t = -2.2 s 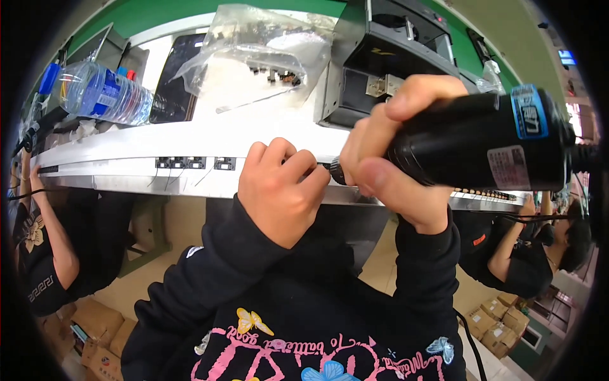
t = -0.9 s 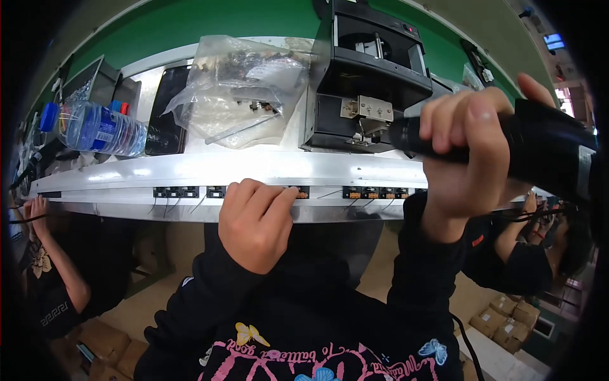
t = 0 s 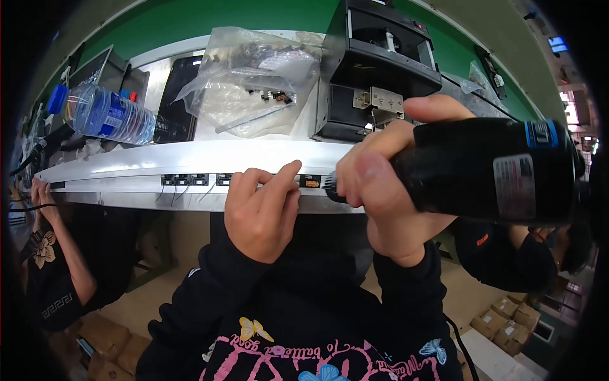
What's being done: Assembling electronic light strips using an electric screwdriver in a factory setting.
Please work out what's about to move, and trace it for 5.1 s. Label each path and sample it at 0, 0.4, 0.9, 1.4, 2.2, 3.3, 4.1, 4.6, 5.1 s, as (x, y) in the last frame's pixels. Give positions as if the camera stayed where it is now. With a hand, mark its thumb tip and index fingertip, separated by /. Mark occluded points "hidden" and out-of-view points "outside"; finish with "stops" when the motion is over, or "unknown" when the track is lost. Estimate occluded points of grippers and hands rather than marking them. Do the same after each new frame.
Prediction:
black electric screwdriver: (466, 173) (427, 169) (398, 177) (394, 171) (503, 232) (487, 221) (474, 211) (486, 214) (524, 147)
left hand: (288, 194)/(298, 165) (290, 194)/(295, 172) (290, 192)/(295, 176) (300, 188)/(302, 175) (257, 193)/(259, 185) (242, 163)/(254, 156) (267, 192)/(277, 181) (262, 192)/(271, 182) (260, 196)/(272, 182)
right hand: (372, 143)/(415, 77) (330, 144)/(369, 79) (311, 169)/(335, 121) (295, 178)/(327, 129) (483, 218)/(520, 183) (461, 206)/(494, 174) (451, 199)/(481, 164) (464, 204)/(502, 159) (507, 130)/(537, 75)

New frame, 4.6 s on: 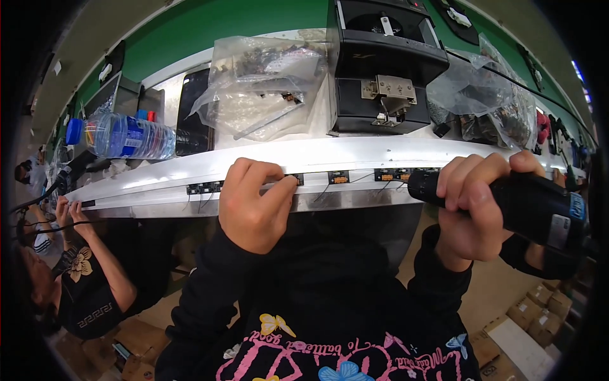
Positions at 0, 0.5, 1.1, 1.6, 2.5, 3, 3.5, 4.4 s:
black electric screwdriver: (506, 202) (538, 122) (477, 33) (500, 89) (436, 156) (410, 186) (521, 124) (462, 134)
small black circuit board: (295, 180) (295, 180) (305, 179) stops
left hand: (284, 192)/(291, 182) (283, 196)/(292, 182) (291, 194)/(301, 180) (291, 195)/(301, 180) (297, 194)/(305, 180) (300, 193)/(305, 181) (304, 194)/(310, 184) (297, 191)/(299, 181)
right hand: (481, 191)/(519, 138) (516, 104)/(538, 36) (412, 29)/outside (442, 101)/(454, 18) (344, 157)/(384, 84) (314, 176)/(349, 126) (488, 94)/outside (409, 117)/(443, 34)

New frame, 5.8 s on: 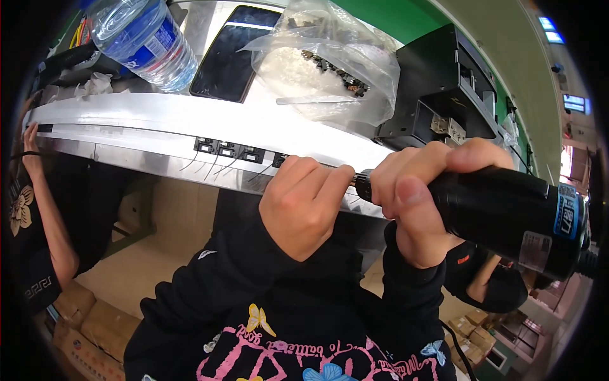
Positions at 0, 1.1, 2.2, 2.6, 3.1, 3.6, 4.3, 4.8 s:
black electric screwdriver: (481, 210) (472, 231) (511, 227) (510, 265) (491, 281) (485, 284) (481, 284) (481, 278)
small black circuit board: hidden (356, 179) (356, 179) (365, 179) hidden hidden hidden (420, 200)
thin metal strip: (319, 99) (319, 99) (319, 99) (319, 99) hidden hidden hidden (301, 189)
left hand: (330, 192)/(348, 174) (339, 186)/(342, 178) (345, 193)/(354, 186) (352, 199)/(368, 185) (394, 185)/(397, 185) (401, 189)/(400, 186) (391, 195)/(398, 184) (339, 186)/(352, 178)
right hand: (402, 181)/(457, 140) (422, 186)/(488, 148) (483, 211)/(522, 165) (505, 251)/(526, 236) (486, 265)/(504, 256) (477, 269)/(496, 260) (473, 264)/(490, 257) (473, 262)/(491, 255)

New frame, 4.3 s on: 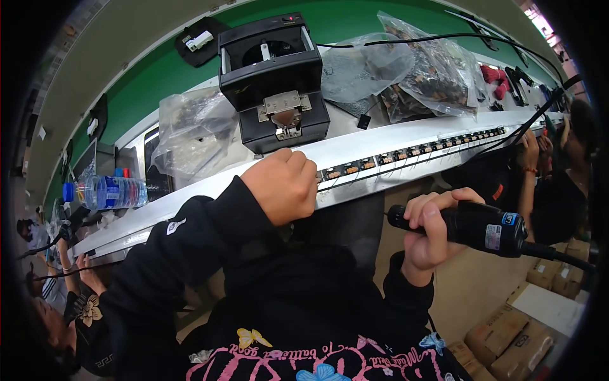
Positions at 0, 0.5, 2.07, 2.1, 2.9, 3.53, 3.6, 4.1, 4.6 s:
black electric screwdriver: (462, 226) (460, 218) (443, 214) (444, 214) (443, 226) (412, 220) (411, 220) (408, 209) (407, 186)
small black circuit board: (198, 213) (198, 213) (198, 213) (198, 213) (198, 213) (231, 204) (231, 204) (232, 205) (254, 197)
thin metal strip: hidden (223, 223) (213, 139) (213, 139) (210, 149) (208, 158) stops
left hand: (296, 189)/(295, 177) (229, 211)/(230, 201) (205, 164)/(208, 158) (213, 153)/(217, 148) (210, 171)/(209, 163) (223, 214)/(222, 205) (222, 215)/(221, 205) (222, 219)/(222, 206) (245, 211)/(246, 198)
right hand: (432, 207)/(458, 183) (433, 204)/(460, 179) (413, 200)/(440, 172) (414, 200)/(442, 173) (414, 209)/(442, 184) (386, 207)/(411, 172) (385, 207)/(410, 170) (384, 199)/(408, 161) (393, 199)/(412, 119)

